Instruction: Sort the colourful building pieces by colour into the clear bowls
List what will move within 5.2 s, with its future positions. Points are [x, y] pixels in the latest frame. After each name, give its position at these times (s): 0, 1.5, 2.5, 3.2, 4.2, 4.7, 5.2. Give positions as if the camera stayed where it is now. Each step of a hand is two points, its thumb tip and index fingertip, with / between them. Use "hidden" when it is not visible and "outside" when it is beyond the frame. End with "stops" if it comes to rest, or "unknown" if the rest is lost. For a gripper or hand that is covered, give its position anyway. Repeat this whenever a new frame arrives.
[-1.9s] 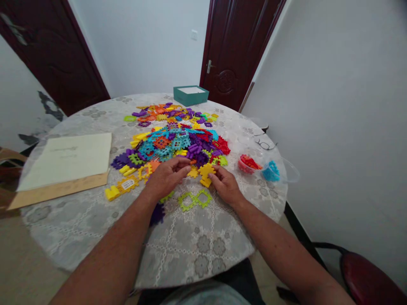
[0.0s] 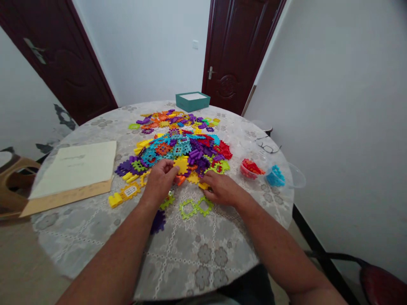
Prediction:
yellow building piece: [181, 164] [178, 162] [190, 173] [196, 174] [240, 135] [237, 149] [235, 153]
yellow building piece: [203, 185] [192, 178] [199, 172] [196, 174] hidden hidden hidden
left hand: [180, 167]/[176, 168] [177, 167]/[174, 162] [190, 176]/[190, 172] [196, 177]/[193, 173] [192, 175]/[193, 172] [191, 175]/[193, 173] [186, 172]/[188, 170]
right hand: [206, 190]/[200, 185] [195, 185]/[195, 184] [206, 169]/[205, 171] [202, 172]/[201, 175] [236, 139]/[238, 132] [237, 144]/[241, 139] [235, 148]/[235, 150]

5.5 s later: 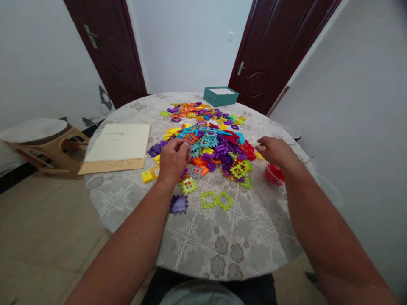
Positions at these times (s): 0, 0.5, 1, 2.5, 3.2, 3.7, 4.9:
lime green lattice piece: [188, 186] [188, 186] [188, 186] [227, 169] [227, 166] [213, 153] [217, 156]
lime green frame piece: [225, 201] [207, 199] [212, 184] [241, 165] hidden hidden hidden
lime green frame piece: [209, 200] [209, 200] [209, 200] [209, 200] [223, 192] [232, 187] [236, 172]
yellow ridged piece: [148, 176] [156, 174] [163, 172] [192, 171] [192, 171] hidden hidden
purple square piece: [179, 204] [179, 204] [193, 197] [219, 187] stops
left hand: [189, 145]/[190, 145] [176, 189]/[166, 161] [188, 198]/[177, 175] [226, 170]/[220, 179] [231, 168]/[227, 165] [215, 155]/[209, 153] [216, 164]/[216, 155]
right hand: [255, 148]/[255, 145] [203, 209]/[197, 192] [210, 190]/[207, 180] [247, 161]/[244, 160] [234, 168]/[229, 160] [235, 196]/[230, 186] [242, 171]/[239, 174]

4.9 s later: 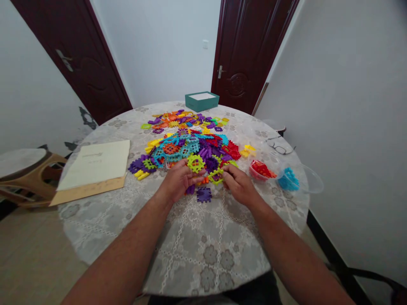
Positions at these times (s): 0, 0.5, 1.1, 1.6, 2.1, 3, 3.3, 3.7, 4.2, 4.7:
lime green lattice piece: [196, 164] [204, 174] [196, 165] [197, 166] [201, 170] [196, 165] [198, 167] [203, 171] [204, 174] [207, 173]
lime green frame piece: [216, 176] [207, 176] hidden hidden hidden hidden hidden hidden hidden hidden
lime green frame piece: hidden hidden [227, 169] [228, 167] [205, 179] hidden hidden hidden hidden hidden
lime green gear piece: hidden hidden hidden hidden [230, 166] [228, 171] [227, 172] [215, 168] [207, 173] hidden
left hand: [195, 172]/[195, 163] [208, 178]/[208, 168] [198, 177]/[200, 161] [198, 177]/[200, 161] [207, 175]/[208, 167] [199, 166]/[199, 162] [201, 168]/[199, 165] [205, 171]/[206, 167] [209, 175]/[209, 170] [209, 177]/[209, 170]
right hand: [223, 174]/[221, 178] [217, 172]/[217, 176] [224, 180]/[225, 176] [231, 164]/[228, 168] [212, 184]/[201, 174] [229, 186]/[232, 180] [232, 175]/[232, 176] [222, 174]/[221, 174] [212, 185]/[208, 183] [213, 177]/[210, 177]

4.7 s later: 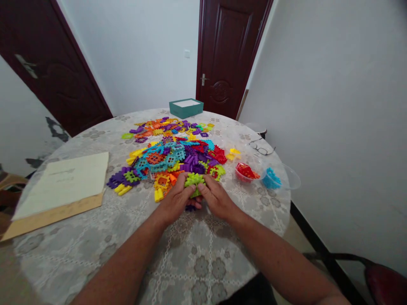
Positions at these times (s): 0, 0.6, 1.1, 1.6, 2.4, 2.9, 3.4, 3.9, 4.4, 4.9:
lime green lattice piece: [194, 181] [203, 178] [260, 136] [261, 156] [257, 163] stops
grey lattice piece: hidden hidden [188, 180] [188, 180] [187, 181] [193, 177] [199, 173] [205, 169] stops
yellow building piece: hidden hidden hidden hidden [186, 189] [191, 182] [190, 179] [185, 178] [186, 183] [181, 192]
left hand: [197, 184]/[196, 178] [202, 185]/[202, 176] [184, 173]/[184, 172] [170, 169]/[171, 168] [178, 183]/[183, 177] [188, 180]/[188, 175] [187, 176]/[184, 172] [180, 177]/[180, 173] [177, 184]/[183, 180] [173, 187]/[182, 186]
right hand: [200, 184]/[197, 185] [202, 184]/[203, 169] [256, 143]/[260, 131] [263, 155]/[261, 148] [194, 188]/[187, 178] [197, 180]/[194, 180] [199, 177]/[196, 179] [209, 171]/[207, 163] stops

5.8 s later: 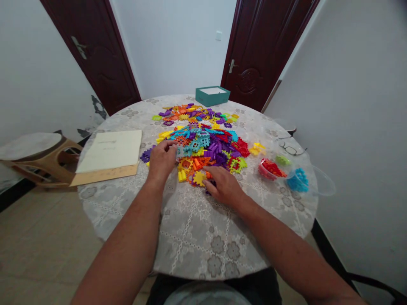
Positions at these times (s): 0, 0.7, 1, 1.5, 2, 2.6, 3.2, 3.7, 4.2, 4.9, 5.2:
grey lattice piece: [177, 151] [176, 159] hidden hidden hidden hidden [175, 165] stops
yellow building piece: [200, 178] [217, 166] [225, 161] [230, 158] [229, 158] [225, 159] [216, 167] [219, 168] [264, 136] [260, 148] [260, 148]
yellow ridged piece: [182, 175] [182, 175] [182, 175] [182, 175] [189, 172] [199, 168] [212, 167] [218, 171] hidden hidden hidden
left hand: [177, 147]/[179, 144] [173, 155]/[175, 154] [176, 158]/[177, 159] [176, 159]/[178, 156] [192, 175]/[183, 171] [198, 163]/[199, 164] [216, 168]/[215, 161] [220, 168]/[217, 158] [196, 154]/[197, 153] [193, 157]/[196, 157] [197, 165]/[200, 165]
right hand: [205, 182]/[202, 170] [215, 174]/[215, 156] [222, 168]/[223, 152] [228, 164]/[231, 151] [228, 164]/[231, 151] [224, 167]/[226, 152] [216, 174]/[216, 159] [218, 169]/[216, 165] [266, 139]/[264, 134] [228, 180]/[223, 179] [228, 185]/[225, 182]

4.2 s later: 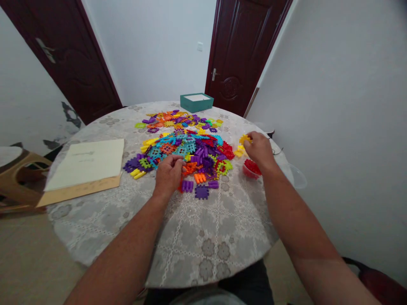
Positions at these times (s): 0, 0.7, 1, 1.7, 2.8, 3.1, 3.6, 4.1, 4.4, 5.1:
yellow building piece: [245, 140] [243, 151] stops
purple square piece: [202, 192] [202, 192] [202, 192] [202, 192] [202, 190] [202, 182] [201, 174] [208, 173] [224, 162] [213, 170]
purple ridged piece: [214, 184] [214, 184] [213, 183] [217, 178] [222, 169] [221, 169] [217, 167] [213, 172] [224, 162] [213, 170]
purple ridged piece: [187, 186] [187, 186] [187, 186] [194, 180] hidden hidden hidden hidden hidden hidden
left hand: [182, 161]/[184, 159] [180, 163]/[183, 163] [185, 171]/[188, 171] [197, 185]/[199, 174] [200, 198]/[206, 184] [199, 188]/[201, 184] [200, 177]/[200, 168] [202, 175]/[205, 168] [200, 190]/[203, 182] [202, 168]/[203, 172]
right hand: [247, 142]/[245, 138] [216, 183]/[210, 183] [216, 188]/[213, 186] [212, 186]/[210, 182] [220, 166]/[218, 166] [220, 166]/[218, 165] [217, 165]/[214, 163] [214, 169]/[210, 164] [227, 159]/[224, 156] [214, 167]/[212, 163]

